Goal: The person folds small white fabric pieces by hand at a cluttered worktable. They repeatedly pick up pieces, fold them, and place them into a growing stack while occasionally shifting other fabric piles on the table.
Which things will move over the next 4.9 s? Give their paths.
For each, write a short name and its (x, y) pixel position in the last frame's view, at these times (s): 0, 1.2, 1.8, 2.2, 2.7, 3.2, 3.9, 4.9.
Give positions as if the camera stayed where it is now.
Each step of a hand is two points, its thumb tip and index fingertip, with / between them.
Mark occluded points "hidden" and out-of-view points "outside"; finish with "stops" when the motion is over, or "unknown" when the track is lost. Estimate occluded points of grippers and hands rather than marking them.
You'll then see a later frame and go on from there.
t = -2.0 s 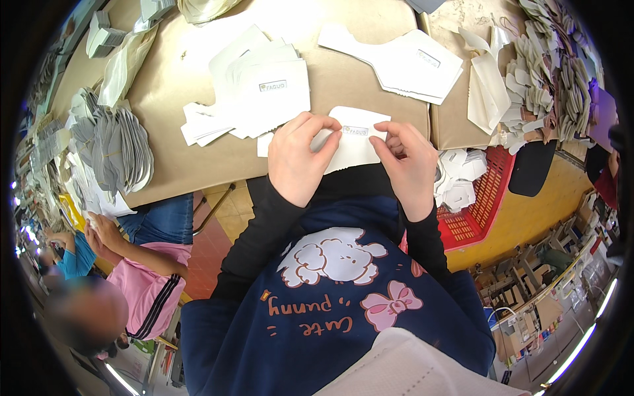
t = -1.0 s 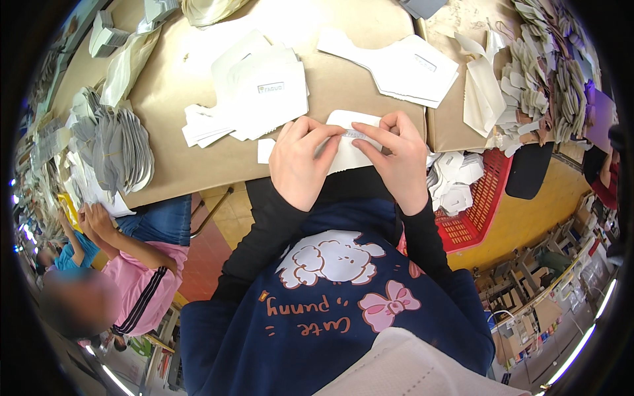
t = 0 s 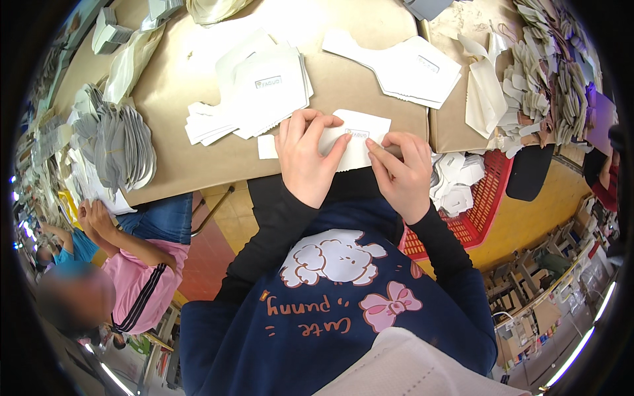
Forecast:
white fabric piece with logo label: (354, 145) (348, 172) (417, 75) stops
large stack of white and grey labeled fabric pieces: (258, 89) (258, 89) (270, 83) (284, 108) (274, 137) (296, 124) (297, 126) (303, 140)
left hand: (343, 138)/(336, 123) (340, 161)/(341, 146) (256, 91)/(217, 63) (278, 138)/(261, 97) (220, 158)/(245, 116) (245, 141)/(250, 105) (268, 139)/(264, 108) (274, 156)/(266, 111)
right hand: (375, 155)/(369, 141) (367, 159)/(361, 144) (471, 98)/(496, 81) (311, 146)/(332, 88) (280, 151)/(308, 74) (343, 130)/(353, 99) (414, 117)/(399, 92) (355, 153)/(339, 134)

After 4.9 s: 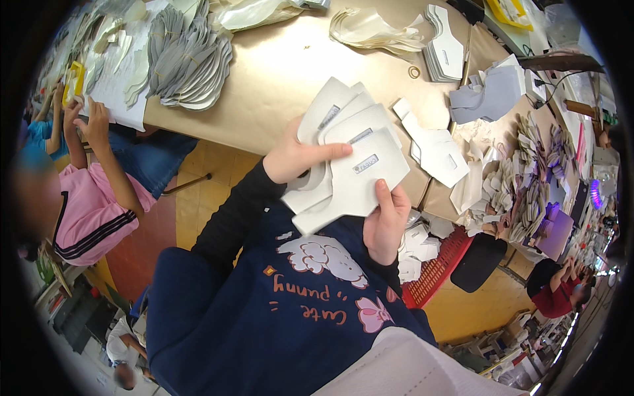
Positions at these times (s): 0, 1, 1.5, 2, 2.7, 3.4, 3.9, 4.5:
large stack of white and grey labeled fabric pieces: (349, 158) (340, 164) (341, 168) (359, 162) (362, 162) (345, 190) (345, 186) (358, 181)
left hand: (349, 153)/(349, 123) (337, 158)/(342, 134) (338, 168)/(342, 142) (349, 130)/(358, 138) (326, 113)/(346, 131) (352, 163)/(349, 178) (353, 154)/(353, 161) (339, 123)/(348, 143)
right hand: (386, 182)/(378, 166) (406, 192)/(439, 168) (403, 196)/(403, 179) (378, 178)/(375, 166) (422, 182)/(436, 166) (382, 199)/(373, 195) (371, 195)/(370, 187) (388, 201)/(386, 187)

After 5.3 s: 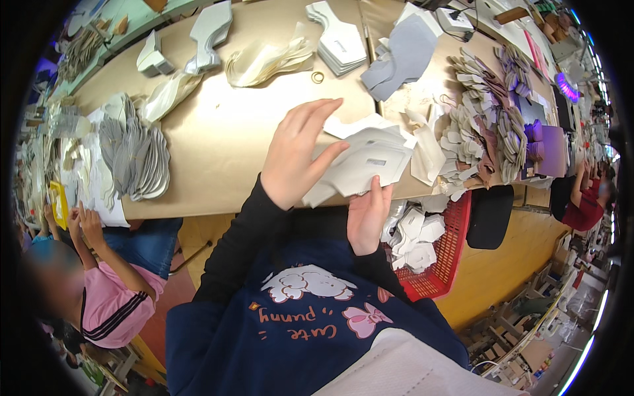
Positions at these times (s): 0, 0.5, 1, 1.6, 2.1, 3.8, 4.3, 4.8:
large stack of white and grey labeled fabric pieces: (367, 163) (373, 155) (342, 120) (298, 130) (329, 110) (337, 114) stops
thin stack of white and grey labeled fabric pieces: (362, 127) (384, 171) (341, 120) (298, 130) (329, 111) hidden hidden hidden
grey fabric piece with white patch: hidden hidden hidden (294, 122) (332, 105) stops
left hand: (341, 152)/(337, 104) (343, 178)/(370, 128) (347, 155)/(337, 112) (353, 171)/(342, 128) (312, 184)/(318, 167) (161, 109)/(160, 106) (222, 146)/(226, 139) (285, 144)/(284, 123)
right hand: (375, 177)/(382, 159) (384, 191)/(386, 172) (368, 168)/(362, 128) (329, 147)/(335, 132) (351, 120)/(354, 89) (319, 150)/(311, 137) (427, 152)/(437, 143) (320, 164)/(330, 138)

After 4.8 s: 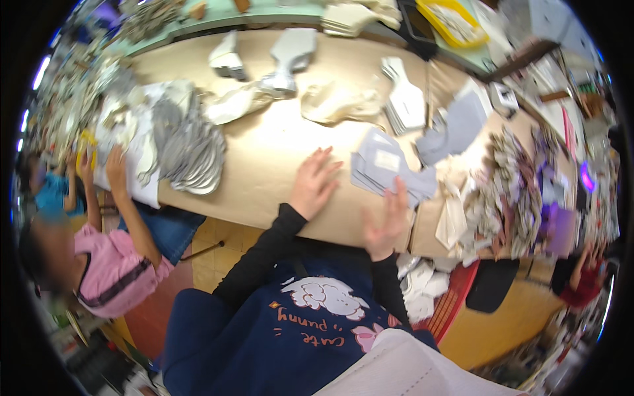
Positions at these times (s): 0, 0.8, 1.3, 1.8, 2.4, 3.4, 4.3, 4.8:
translucent cream backing sheet: hidden (234, 105) (228, 87) (225, 99) (304, 166) (316, 185) (277, 153) (317, 187)
left hand: (333, 182)/(338, 163) (279, 133)/(263, 105) (220, 91)/(217, 89) (214, 98)/(218, 92) (288, 164)/(299, 159) (310, 186)/(319, 176) (284, 182)/(294, 158) (257, 124)/(251, 97)
right hand: (363, 210)/(380, 191) (306, 217)/(313, 193) (304, 210)/(307, 187) (300, 211)/(301, 189) (318, 174)/(326, 154) (342, 171)/(337, 171) (344, 183)/(330, 167) (330, 195)/(333, 170)

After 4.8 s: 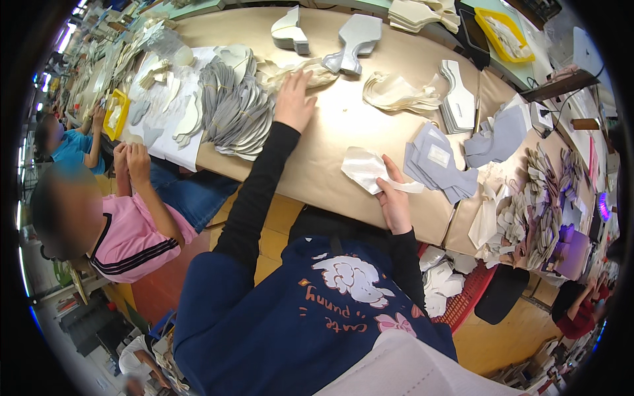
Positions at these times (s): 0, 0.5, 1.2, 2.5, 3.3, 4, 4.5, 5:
translucent cream backing sheet: (369, 170) (369, 193) (435, 210) (417, 218) (384, 196) (390, 198) stops
grey fabric piece with white patch: (439, 156) (439, 156) (432, 155) (384, 197) (385, 203) stops
left hand: (314, 100)/(312, 73) (360, 172)/(367, 165) (423, 159)/(427, 132) (371, 207)/(382, 185) (356, 191)/(360, 181) (367, 198)/(371, 181) (363, 195)/(377, 181) (385, 212)/(403, 198)
right hand: (380, 180)/(384, 157) (424, 217)/(419, 174) (448, 211)/(444, 206) (424, 212)/(425, 200) (388, 192)/(389, 182) (409, 210)/(405, 202) (414, 211)/(414, 207) (425, 215)/(428, 208)

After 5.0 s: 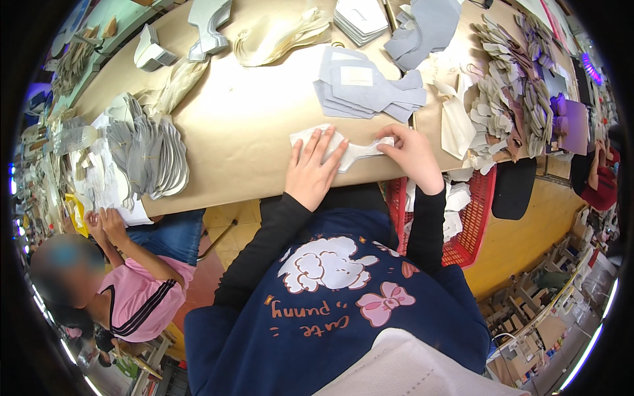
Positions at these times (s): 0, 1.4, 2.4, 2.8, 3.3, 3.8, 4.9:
translucent cream backing sheet: (335, 148) (317, 146) (314, 146) (313, 146) stops
left hand: (334, 165)/(345, 141) (349, 162)/(358, 141) (356, 139)/(354, 136) (372, 149)/(370, 128) (378, 145)/(374, 124) (374, 145)/(369, 141) (376, 145)/(363, 132)
right hand: (381, 148)/(381, 138) (386, 163)/(394, 133) (395, 156)/(392, 144) stops

